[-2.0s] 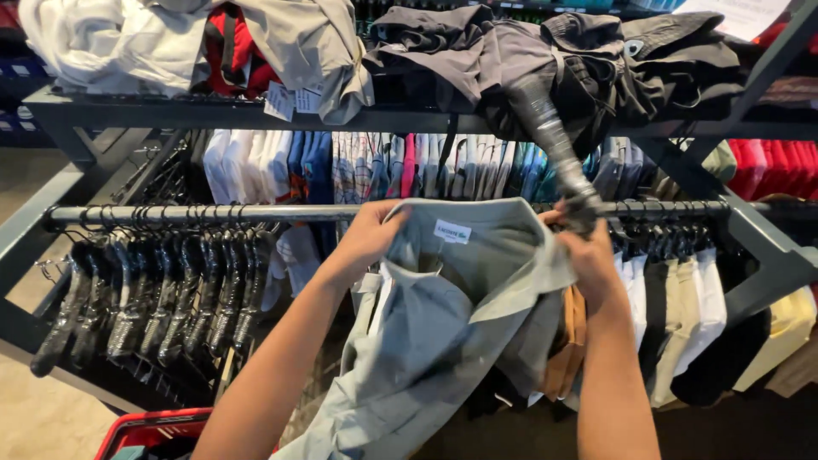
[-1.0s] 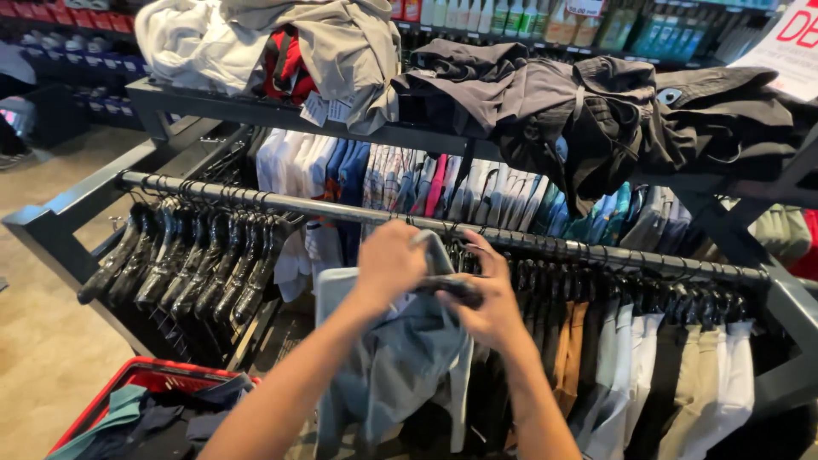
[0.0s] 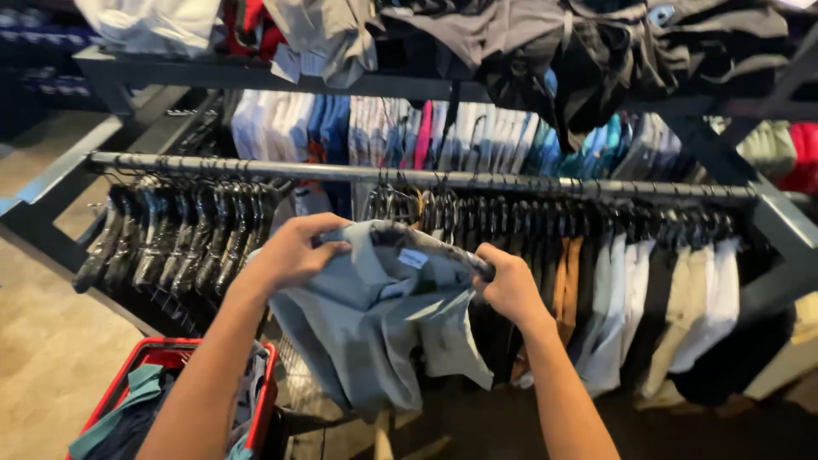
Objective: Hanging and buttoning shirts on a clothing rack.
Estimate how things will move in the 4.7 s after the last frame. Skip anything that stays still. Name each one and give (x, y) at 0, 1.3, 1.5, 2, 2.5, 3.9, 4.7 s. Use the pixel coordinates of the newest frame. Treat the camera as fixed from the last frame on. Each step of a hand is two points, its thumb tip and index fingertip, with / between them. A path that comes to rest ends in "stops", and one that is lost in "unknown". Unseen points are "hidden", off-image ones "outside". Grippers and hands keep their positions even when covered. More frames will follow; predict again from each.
grey-green polo shirt: (377, 319) (357, 334) (355, 338) (382, 279) (397, 207) (365, 237) (395, 241)
black plastic-wrapped hanger: (428, 245) (412, 263) (430, 252) (409, 174) (407, 148) (392, 144) (392, 144)
left hand: (342, 251)/(355, 235) (322, 286)/(322, 284) (302, 247)/(298, 254) (374, 118)/(353, 83) (400, 88)/(383, 80) (282, 176)/(273, 177) (373, 194)/(372, 191)
right hand: (479, 286)/(476, 268) (427, 273)/(427, 254) (449, 262)/(447, 242) (421, 192)/(424, 174) (418, 160)/(426, 156) (391, 185)/(395, 194) (383, 206)/(389, 206)

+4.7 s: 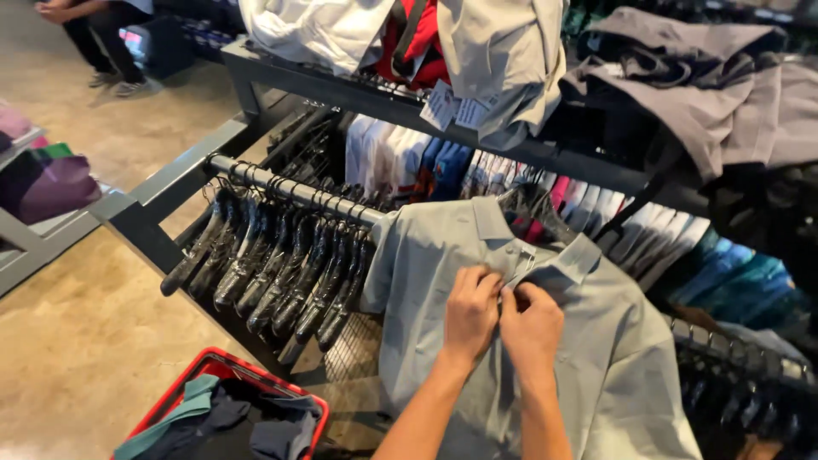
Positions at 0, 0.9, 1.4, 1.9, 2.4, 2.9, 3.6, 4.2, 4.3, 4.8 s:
grey-green polo shirt: (511, 351) (511, 346) (495, 343) (497, 343) (506, 347) (509, 351) (529, 356) (542, 351) (536, 351) (515, 337)
right hand: (505, 294)/(512, 295) (519, 294)/(513, 294) (516, 300)/(509, 294) (507, 294)/(510, 290) (507, 294)/(511, 290) (511, 296)/(512, 300) (519, 294)/(519, 296) (541, 295)/(533, 296) (546, 291)/(539, 292) (515, 290)/(515, 283)

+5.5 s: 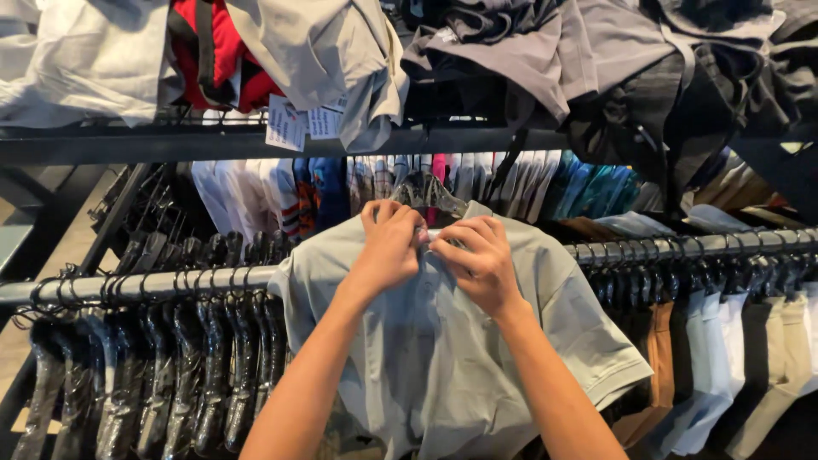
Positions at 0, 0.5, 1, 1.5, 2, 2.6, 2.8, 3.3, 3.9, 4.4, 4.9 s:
grey-green polo shirt: (435, 339) (441, 335) (476, 332) (474, 336) (471, 350) (479, 353) (483, 350) (492, 346) (493, 338) (489, 346) (489, 335)
left hand: (427, 233)/(422, 233) (436, 235)/(440, 244) (443, 262)/(451, 243) (433, 246)/(440, 228) (437, 248)/(444, 233) (454, 247)/(458, 231) (457, 239)/(458, 225) (450, 227)/(464, 220) (463, 255)/(464, 226) (435, 262)/(440, 235) (441, 262)/(438, 232)
right hand: (433, 247)/(430, 248) (443, 246)/(437, 236) (473, 247)/(445, 244) (480, 244)/(459, 256) (461, 259)/(446, 258) (465, 267)/(462, 264) (471, 265)/(465, 266) (477, 263)/(464, 264) (474, 255)/(468, 252) (463, 263)/(455, 260) (461, 250)/(459, 252)

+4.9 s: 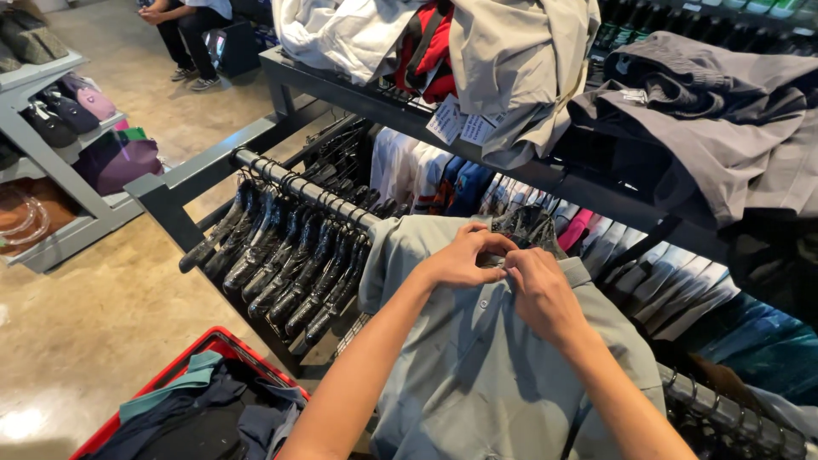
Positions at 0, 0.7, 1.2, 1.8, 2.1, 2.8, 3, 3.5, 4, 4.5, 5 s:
grey-green polo shirt: (498, 358) (488, 350) (484, 347) (485, 358) (485, 362) (500, 354) (496, 363) (521, 370) (536, 454) outside (319, 391)
black plastic-wrapped hanger: (530, 227) (530, 227) (530, 227) (530, 227) (530, 227) (530, 227) (530, 227) (548, 225) (526, 308) (424, 362) (405, 304)
left hand: (500, 278)/(513, 253) (508, 274)/(519, 245) (504, 277)/(518, 249) (503, 273)/(513, 245) (500, 273)/(512, 245) (480, 236)/(475, 200) (471, 232)/(466, 215) (474, 229)/(478, 206) (505, 244)/(514, 209) (454, 304)/(455, 296) (459, 269)/(471, 239)
right hand: (510, 264)/(507, 263) (510, 267)/(515, 257) (508, 263)/(513, 260) (509, 257)/(506, 258) (506, 259)/(508, 256) (548, 266)/(580, 257) (550, 267)/(573, 264) (559, 268)/(567, 243) (526, 324)/(524, 287) (442, 384)/(446, 375) (411, 317)/(427, 322)

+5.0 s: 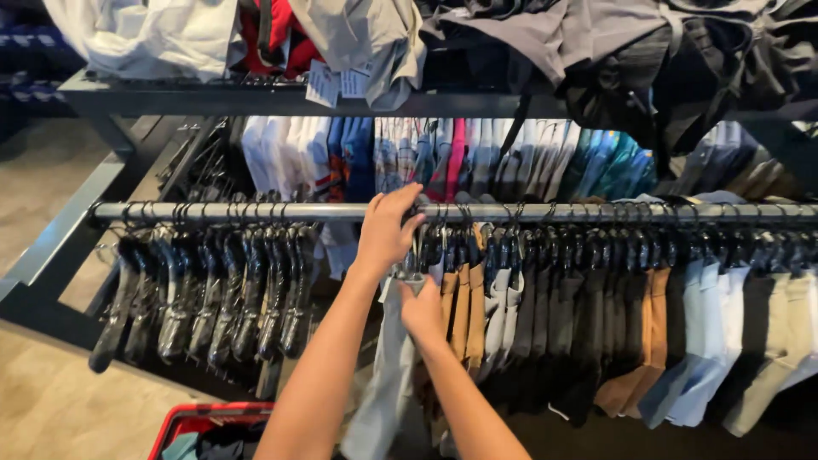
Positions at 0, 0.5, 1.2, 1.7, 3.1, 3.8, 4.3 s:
grey-green polo shirt: (390, 371) (405, 298) (372, 369) stops
black plastic-wrapped hanger: hidden hidden (342, 275) (293, 373) (254, 417) (590, 305) (695, 331)
black polo shirt: outside outside outside outside outside (505, 394) (534, 394)
left hand: (424, 216)/(421, 185) (397, 251)/(397, 223) (327, 321)/(326, 304) outside/(273, 448) outside/(275, 445) (567, 445)/(558, 366) (529, 366)/(532, 352)
right hand: (397, 285)/(410, 282) (371, 316)/(371, 291) (312, 301)/(325, 290) (280, 422)/(283, 401) outside/(267, 450) (568, 326)/(561, 346) (654, 352)/(651, 340)

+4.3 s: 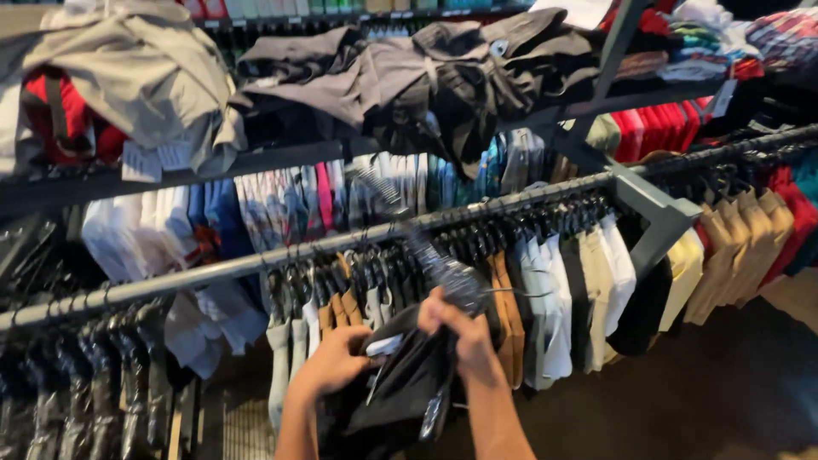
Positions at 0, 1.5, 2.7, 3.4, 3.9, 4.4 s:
black plastic-wrapped hanger: (458, 284) (431, 310) (436, 340) (409, 278) (384, 258) (354, 252)
black polo shirt: (390, 390) (368, 383) (358, 393) (378, 375) (383, 378) (341, 340)
left hand: (378, 365)/(380, 353) (346, 283)/(340, 276) (337, 317)/(332, 296) (330, 297)/(325, 282) (288, 292)/(295, 290) (335, 188)/(294, 173)
right hand: (436, 310)/(434, 301) (411, 322)/(422, 317) (448, 332)/(445, 321) (466, 305)/(475, 302) (427, 282)/(419, 241) (366, 271)/(354, 244)

